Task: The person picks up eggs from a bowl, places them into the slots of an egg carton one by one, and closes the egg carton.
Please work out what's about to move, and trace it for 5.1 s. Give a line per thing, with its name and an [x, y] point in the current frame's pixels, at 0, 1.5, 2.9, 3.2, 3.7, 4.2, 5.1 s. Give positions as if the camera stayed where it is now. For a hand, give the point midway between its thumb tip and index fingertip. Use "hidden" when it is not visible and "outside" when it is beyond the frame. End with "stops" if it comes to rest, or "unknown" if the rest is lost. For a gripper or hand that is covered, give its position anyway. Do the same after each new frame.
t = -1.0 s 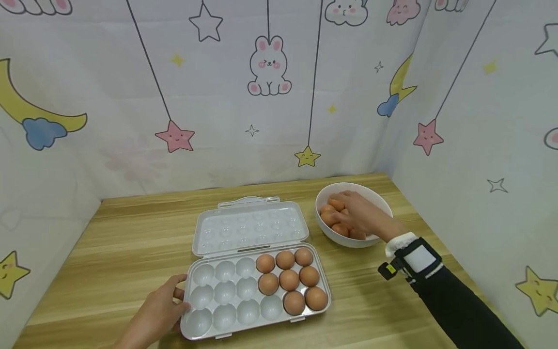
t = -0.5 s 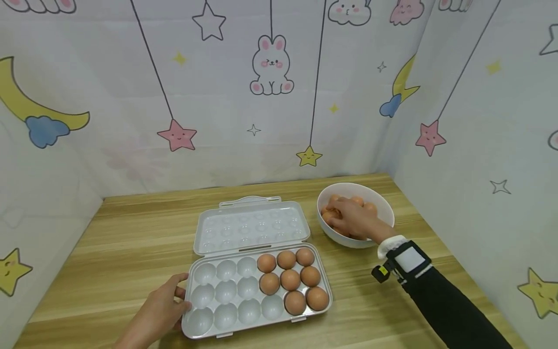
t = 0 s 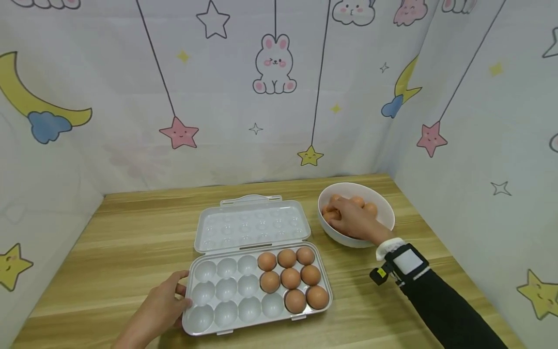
brown egg: [331, 215] [307, 224] [273, 303] [271, 309] [270, 308] stops
right hand: [323, 215] [298, 233] [270, 303] [269, 308] [267, 308] [269, 301] [311, 230]

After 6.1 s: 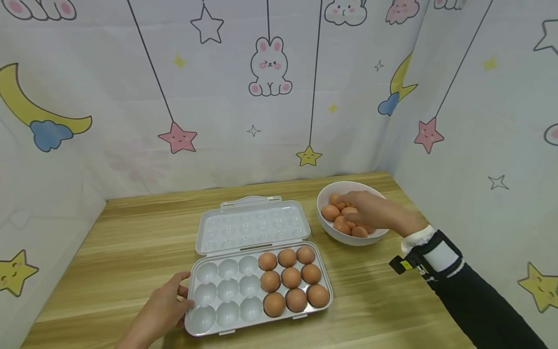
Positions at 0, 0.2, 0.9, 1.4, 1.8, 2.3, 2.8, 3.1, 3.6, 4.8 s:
brown egg: [344, 221] [344, 221] [341, 221] [340, 222] [341, 217] [343, 210] [333, 201] [317, 206] [288, 224] [247, 262]

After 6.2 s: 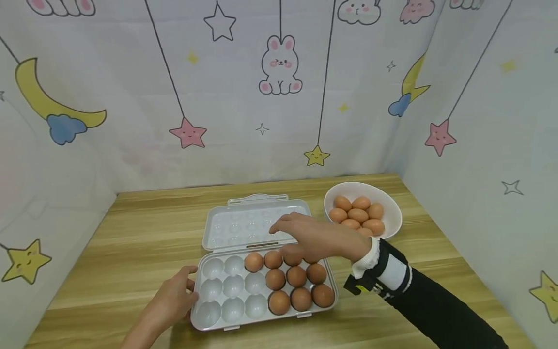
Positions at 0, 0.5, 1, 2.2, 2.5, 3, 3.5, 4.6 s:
brown egg: [342, 203] [342, 203] [342, 203] [342, 203] [338, 202] [336, 200] [336, 200] [336, 185]
right hand: [270, 240] [299, 220] [319, 206] [329, 204] [333, 204] [335, 204] [334, 206] [325, 188]

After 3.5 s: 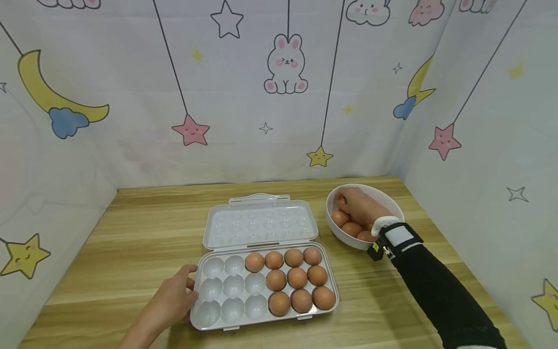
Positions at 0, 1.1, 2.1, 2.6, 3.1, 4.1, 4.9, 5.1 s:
brown egg: [341, 203] [342, 187] [285, 236] [262, 263] [258, 272] [255, 283] stops
right hand: [337, 208] [329, 190] [276, 238] [255, 267] [250, 273] [252, 280] [275, 248] [288, 236]

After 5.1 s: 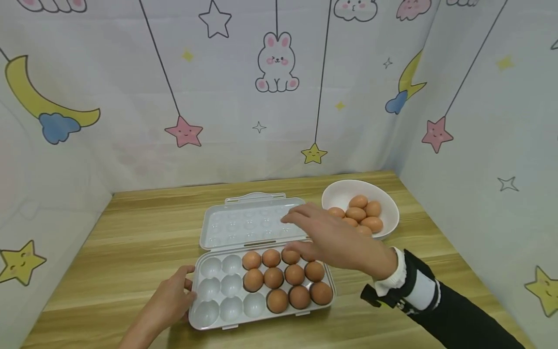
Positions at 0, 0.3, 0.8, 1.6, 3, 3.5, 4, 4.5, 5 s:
brown egg: [336, 212] [336, 212] [336, 212] [336, 212] [334, 214] [336, 201] [334, 190] [313, 203] [287, 232]
right hand: [281, 233] [304, 210] [331, 190] [338, 197] [323, 215] [322, 200] [320, 190] [302, 204] [278, 235]

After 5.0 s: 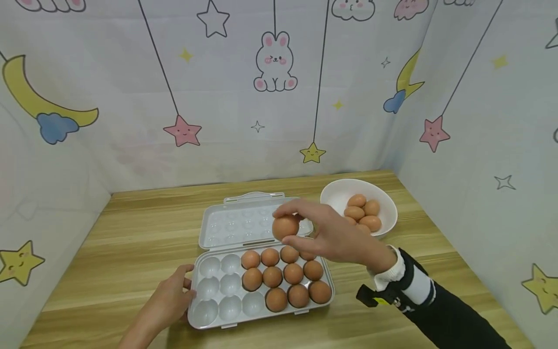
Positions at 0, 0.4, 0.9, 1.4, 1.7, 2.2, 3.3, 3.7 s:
brown egg: [285, 227] [264, 273] [253, 305] stops
right hand: [277, 230] [256, 277] [250, 307] [253, 310] [251, 307] [258, 284] [308, 213] [325, 196]

